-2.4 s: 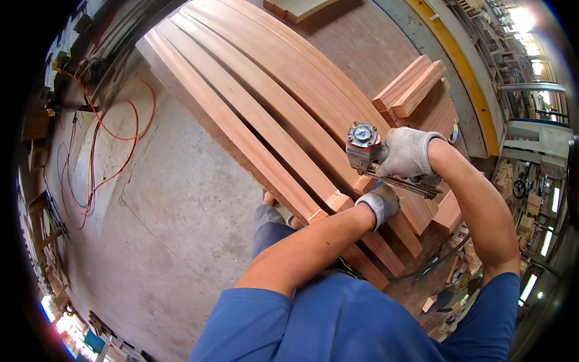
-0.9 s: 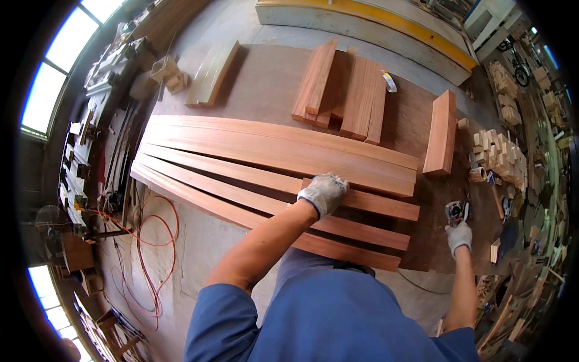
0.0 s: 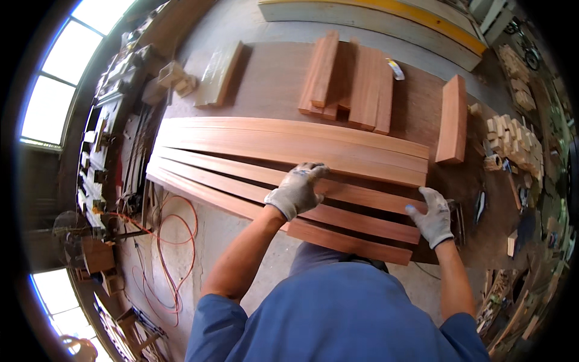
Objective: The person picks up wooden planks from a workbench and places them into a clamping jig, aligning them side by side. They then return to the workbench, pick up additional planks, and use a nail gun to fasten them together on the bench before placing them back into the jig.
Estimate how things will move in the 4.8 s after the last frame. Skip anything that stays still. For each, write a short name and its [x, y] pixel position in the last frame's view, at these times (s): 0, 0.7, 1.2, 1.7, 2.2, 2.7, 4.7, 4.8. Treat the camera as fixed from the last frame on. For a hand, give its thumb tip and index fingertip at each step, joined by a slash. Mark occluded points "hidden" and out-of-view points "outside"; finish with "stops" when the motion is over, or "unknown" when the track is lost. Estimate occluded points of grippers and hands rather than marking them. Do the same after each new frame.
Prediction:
long wooden plank with attached block: [276, 177] [263, 173] [263, 170] [245, 144] [244, 264] [253, 296] [306, 325] [305, 327]
long wooden plank with attached block: [258, 195] [258, 195] [258, 195] [258, 195] [258, 195] [284, 196] [162, 298] [163, 303]
left hand: [322, 193]/[328, 168] [270, 187]/[272, 169] [255, 176]/[260, 153] [239, 146]/[235, 141] [236, 288]/[225, 269] [249, 330]/[235, 307] [299, 338]/[304, 336] [296, 341]/[302, 338]
right hand: [411, 210]/[422, 190] [385, 214]/[387, 191] [396, 207]/[399, 184] [455, 179]/[452, 148] [397, 124]/[348, 98] [285, 206]/[279, 181] [231, 329]/[232, 322] [231, 333]/[232, 326]

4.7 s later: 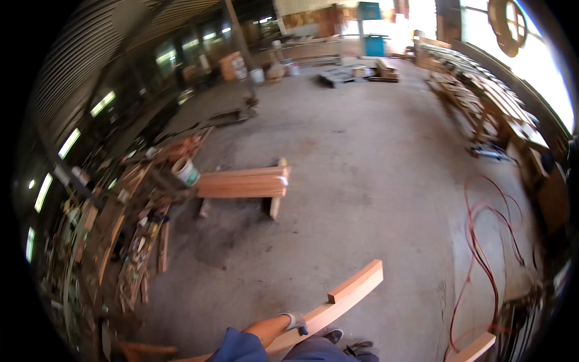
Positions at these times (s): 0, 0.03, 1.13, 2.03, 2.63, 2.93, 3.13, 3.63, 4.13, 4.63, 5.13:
long wooden plank with attached block: [303, 328] [303, 327] [350, 240] [379, 146] [380, 114] [383, 103] [388, 97] [394, 90] [399, 78] [404, 63] [408, 53]
long wooden plank with attached block: [472, 349] [475, 339] [454, 238] [445, 147] [436, 118] [435, 106] [438, 90] [444, 66] [445, 63] [440, 70] [439, 68]
left hand: [303, 329]/[300, 324] [305, 328]/[301, 322] [353, 249]/[347, 251] [383, 150]/[379, 153] [381, 115]/[380, 118] [383, 103]/[383, 107] [388, 97]/[388, 100] [394, 91]/[394, 94] [397, 81]/[396, 83] [403, 67]/[402, 68] [407, 53]/[405, 52]
right hand: [383, 347]/[384, 349] [384, 340]/[385, 342] [450, 253]/[453, 259] [441, 152]/[446, 159] [434, 123]/[440, 127] [434, 110]/[439, 114] [436, 93]/[441, 97] [443, 64]/[446, 69] [443, 61]/[447, 65] [440, 69]/[443, 74] [440, 68]/[443, 71]

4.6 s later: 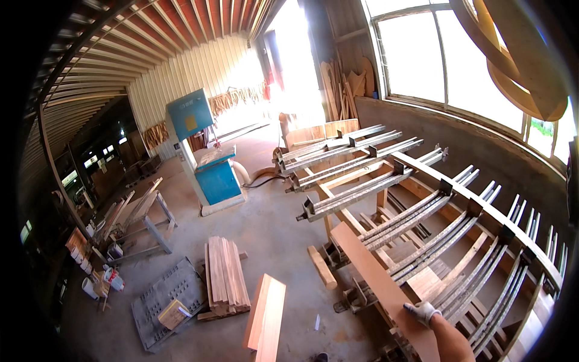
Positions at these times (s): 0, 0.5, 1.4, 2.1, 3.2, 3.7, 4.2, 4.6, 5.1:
long wooden plank with attached block: [266, 330] [270, 302] [340, 315] [340, 324] [355, 318] [371, 322] [399, 305] [428, 304] [436, 293]
long wooden plank with attached block: [403, 312] [403, 315] [402, 325] [398, 319] [406, 327] [398, 335] [394, 331] stops
left hand: outside [259, 328]/[258, 310] [322, 333]/[329, 318] [325, 345]/[330, 324] [326, 333]/[339, 320] [347, 339]/[360, 320] [387, 318]/[400, 297] [413, 307]/[429, 292] [423, 283]/[439, 282]
right hand: [404, 307]/[413, 314] [405, 311]/[413, 312] [395, 342]/[416, 320] [397, 345]/[419, 320] outside outside outside stops

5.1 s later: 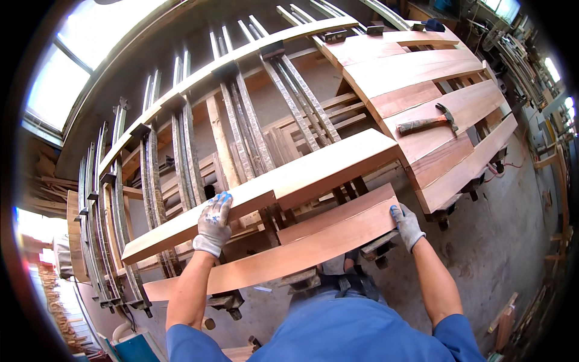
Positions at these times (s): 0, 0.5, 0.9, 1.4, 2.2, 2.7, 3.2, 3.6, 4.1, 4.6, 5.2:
long wooden plank with attached block: [246, 199] [261, 201] [261, 202] [253, 210] [253, 211] [248, 215] [249, 220] [249, 220] [263, 204] stops
steel bar clamp: [306, 109] [306, 109] [306, 109] [306, 109] [314, 113] [309, 114] [311, 110] [318, 113] [334, 113] [333, 111] [330, 110]
left hand: [226, 217]/[231, 197] [230, 228]/[234, 207] [245, 229]/[237, 192] [231, 238]/[228, 203] [286, 249]/[269, 233] [315, 197]/[293, 174] [325, 147]/[304, 139] [327, 143]/[316, 136] [331, 174]/[313, 172] [331, 173]/[311, 171] [335, 171]/[320, 172]
right hand: [392, 207]/[391, 204] [404, 171]/[396, 171] [390, 165]/[389, 163] [380, 176]/[380, 173] [365, 265]/[370, 254] [371, 248]/[373, 239] [371, 259]/[375, 252] [356, 267]/[360, 256] [368, 255]/[371, 245] [366, 254]/[368, 245] [386, 239]/[376, 236]

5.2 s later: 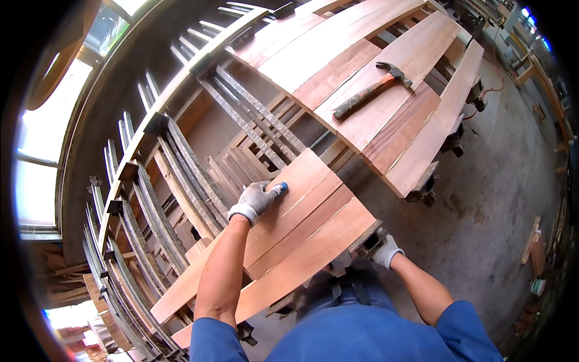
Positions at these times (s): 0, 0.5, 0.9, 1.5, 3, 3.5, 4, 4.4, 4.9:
long wooden plank with attached block: [231, 237] [231, 240] [224, 249] [228, 250] [232, 247] [223, 250] [225, 255] [218, 257] [226, 251]
left hand: [284, 186]/[273, 189] [274, 190]/[257, 181] [210, 248]/[204, 245] [216, 252]/[210, 251] [280, 202]/[265, 199] [287, 198]/[268, 190] [251, 221]/[228, 202] [242, 230]/[231, 228] [230, 211]/[209, 207]
right hand: [370, 230]/[360, 227] [365, 247]/[366, 238] [328, 259]/[329, 259] [325, 250]/[325, 248] unknown

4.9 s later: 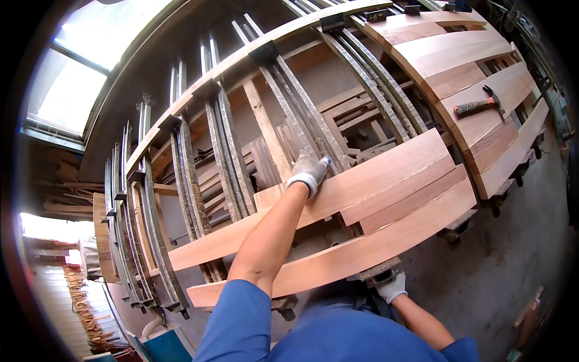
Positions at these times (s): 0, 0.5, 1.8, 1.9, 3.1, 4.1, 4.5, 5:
long wooden plank with attached block: [303, 205] [308, 201] [318, 189] [318, 189] [323, 188] [317, 197] stops
long wooden plank with attached block: [330, 263] [330, 263] [352, 250] [351, 249] [351, 249] [345, 255] [353, 254] [352, 254]
steel bar clamp: [306, 122] [318, 117] stops
left hand: [328, 162]/[301, 152] [327, 158]/[309, 150] [327, 175]/[313, 184] [326, 175]/[312, 183] [335, 175]/[318, 181] [341, 176]/[321, 187] [335, 183]/[317, 190] [334, 184]/[314, 188]
right hand: [367, 276]/[373, 267] [356, 283]/[365, 274] [411, 235]/[405, 232] [412, 230]/[407, 228] [402, 234]/[396, 235] [412, 236]/[408, 238] [406, 241]/[403, 238] [456, 245]/[461, 253]

